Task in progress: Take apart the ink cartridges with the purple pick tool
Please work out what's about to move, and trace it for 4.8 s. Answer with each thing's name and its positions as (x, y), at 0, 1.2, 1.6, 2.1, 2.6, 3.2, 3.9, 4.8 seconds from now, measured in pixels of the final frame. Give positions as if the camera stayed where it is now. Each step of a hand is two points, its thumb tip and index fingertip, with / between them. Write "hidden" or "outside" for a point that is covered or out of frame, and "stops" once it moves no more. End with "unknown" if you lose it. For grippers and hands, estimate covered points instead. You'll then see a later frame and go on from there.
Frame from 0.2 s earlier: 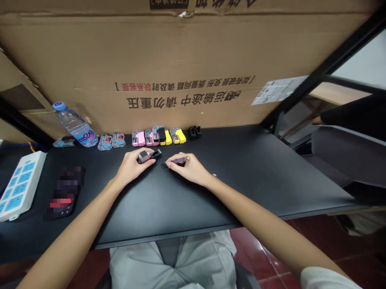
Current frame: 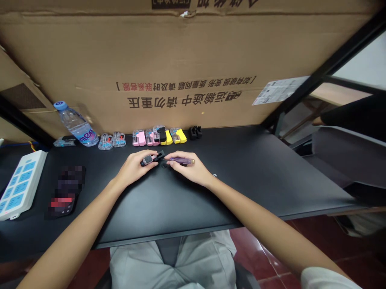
purple pick tool: (182, 161) (177, 161) (181, 159) (181, 161) (187, 154) (188, 151) (184, 157) (186, 152)
clear ink cartridge with black cap: (148, 161) (153, 165) (149, 163) (144, 154) stops
left hand: (158, 162)/(159, 154) (162, 167)/(163, 157) (160, 173)/(160, 156) (154, 158)/(149, 149) stops
right hand: (169, 162)/(164, 159) (167, 164)/(162, 163) (170, 160)/(166, 161) (172, 167)/(168, 169) (177, 156)/(173, 158) (181, 155)/(180, 160) (177, 162)/(174, 166) (177, 153)/(176, 156)

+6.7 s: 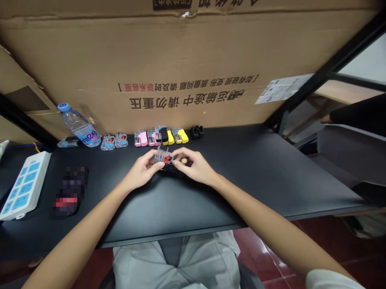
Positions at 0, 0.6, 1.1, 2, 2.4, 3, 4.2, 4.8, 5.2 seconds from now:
purple pick tool: (183, 161) (191, 154) (225, 134) (211, 132) (208, 135) hidden hidden (183, 178) (184, 167)
clear ink cartridge with black cap: (163, 158) (146, 146) (136, 160) (131, 157) (120, 158) (103, 160) stops
black cartridge clip: (171, 167) (178, 156) (215, 137) (203, 132) stops
clear ink cartridge with black cap: (160, 134) (160, 134) (160, 134) (160, 134) (160, 134) (160, 134) (160, 136) (155, 159) (152, 158)
black cartridge clip: (165, 140) (165, 140) (165, 140) (165, 140) (165, 140) (165, 140) (164, 141) (167, 160) (170, 164)
left hand: (167, 163)/(167, 157) (151, 150)/(150, 146) (141, 158)/(142, 152) (137, 157)/(134, 158) (124, 154)/(118, 162) (147, 158)/(148, 155) (125, 151)/(122, 155) (157, 162)/(163, 152) (156, 162)/(158, 157)
right hand: (173, 161)/(171, 159) (183, 152)/(182, 154) (220, 134)/(220, 137) (209, 133)/(204, 128) (205, 135)/(199, 133) (173, 153)/(166, 147) (168, 155)/(166, 148) (168, 169)/(165, 167) (175, 170)/(170, 156)

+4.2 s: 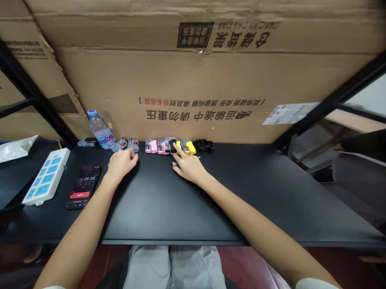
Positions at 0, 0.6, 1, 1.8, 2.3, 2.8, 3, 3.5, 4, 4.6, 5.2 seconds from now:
purple pick tool: hidden (189, 187) (191, 177) (200, 168) (194, 173) (195, 173) (193, 169) (197, 173) (192, 178) (190, 172) (191, 169)
clear ink cartridge with black cap: (171, 145) (166, 165) (163, 165) (163, 171) (162, 172) (162, 171) (162, 170) (161, 172) (160, 169) (162, 171) (163, 170)
black cartridge clip: (174, 150) (176, 167) (179, 172) (177, 178) (175, 178) (175, 178) (175, 177) (175, 178) (171, 170) stops
left hand: (136, 155)/(133, 159) (166, 168)/(173, 160) (165, 168)/(167, 165) (170, 182)/(169, 174) (171, 183)/(170, 175) (170, 183)/(170, 173) (170, 182)/(170, 174) (170, 184)/(171, 173) (168, 175)/(168, 166) (170, 176)/(172, 165) (170, 177)/(170, 162)
right hand: (175, 164)/(174, 157) (176, 177)/(172, 175) (182, 178)/(178, 164) (190, 157)/(187, 170) (179, 172)/(176, 172) (179, 175)/(174, 175) (179, 170)/(173, 172) (179, 172)/(177, 172) (176, 177)/(172, 175) (175, 169)/(173, 176) (175, 163)/(173, 170)

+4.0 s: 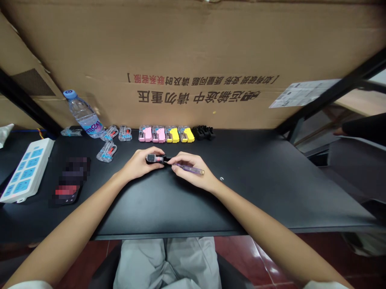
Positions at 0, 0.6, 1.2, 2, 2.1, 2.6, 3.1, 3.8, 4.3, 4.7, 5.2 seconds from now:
purple pick tool: (189, 169) (188, 162) (188, 158) (184, 166) (185, 165) (197, 153) (196, 155) (191, 160) (202, 152) stops
clear ink cartridge with black cap: (154, 159) (156, 162) (157, 161) (143, 147) (143, 147) (150, 156) (158, 164) (146, 148) stops
black cartridge clip: (167, 161) (167, 161) (167, 159) (157, 144) (157, 145) (167, 158) (172, 172) (159, 149) stops
left hand: (164, 165)/(164, 155) (165, 166)/(168, 154) (166, 167)/(165, 151) (155, 150)/(151, 142) (155, 150)/(151, 142) (162, 164)/(161, 155) (166, 176)/(169, 160) (158, 151)/(152, 145) (156, 150)/(151, 143) stops
right hand: (172, 168)/(168, 166) (171, 159)/(169, 166) (171, 153)/(169, 160) (172, 164)/(167, 170) (175, 162)/(170, 167) (186, 148)/(180, 151) (186, 149)/(179, 153) (180, 158)/(178, 167) (190, 146)/(188, 157) (191, 148)/(189, 158) (194, 147)/(191, 157)

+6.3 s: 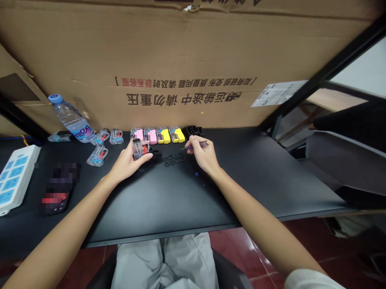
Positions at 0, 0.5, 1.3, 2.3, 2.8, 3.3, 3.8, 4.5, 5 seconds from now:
purple pick tool: (198, 144) (177, 163) (180, 162) (185, 158) (221, 136) (212, 136) (190, 147) (182, 158) (188, 155)
clear ink cartridge with black cap: (141, 149) (157, 149) (159, 154) (148, 144) (140, 155) (140, 159) (123, 150) hidden hidden
black cartridge clip: (155, 153) (168, 159) (166, 165) (170, 158) (210, 137) (205, 134) stops
pink ink cartridge: (137, 134) (137, 134) (137, 134) (137, 134) (137, 134) (137, 134) (137, 134) (139, 138) (140, 147)
left hand: (152, 154)/(145, 143) (160, 161)/(159, 154) (159, 161)/(162, 156) (148, 151)/(149, 143) (143, 157)/(146, 149) (145, 159)/(147, 159) (129, 152)/(127, 153) (140, 155)/(144, 148) (141, 154)/(144, 153)
right hand: (191, 137)/(186, 147) (165, 163)/(165, 158) (169, 159)/(169, 166) (177, 153)/(182, 163) (215, 135)/(216, 140) (208, 138)/(207, 132) (184, 146)/(177, 142) (176, 157)/(170, 158) (180, 153)/(176, 155)

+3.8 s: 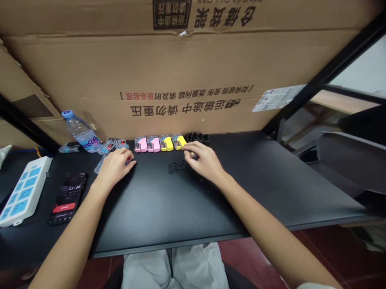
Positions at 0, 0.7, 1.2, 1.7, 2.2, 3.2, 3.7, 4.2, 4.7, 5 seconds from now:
purple pick tool: (192, 154) (186, 165) (191, 162) (194, 156) (181, 167) (188, 164) (186, 165) (187, 164) (188, 166) (188, 168)
pink ink cartridge: (141, 144) (143, 148) (144, 156) (151, 166) (159, 170) (161, 175) stops
left hand: (134, 160)/(132, 161) (145, 163)/(148, 156) (145, 163)/(148, 161) (151, 172)/(153, 161) (159, 178)/(159, 161) (163, 184)/(162, 161) (165, 185)/(163, 174) stops
right hand: (187, 153)/(180, 150) (179, 165)/(173, 165) (184, 161)/(179, 162) (186, 166)/(185, 157) (171, 177)/(167, 165) (178, 159)/(171, 158) (169, 165)/(174, 171) (172, 163)/(171, 170) (171, 167)/(168, 166) (173, 171)/(167, 172)

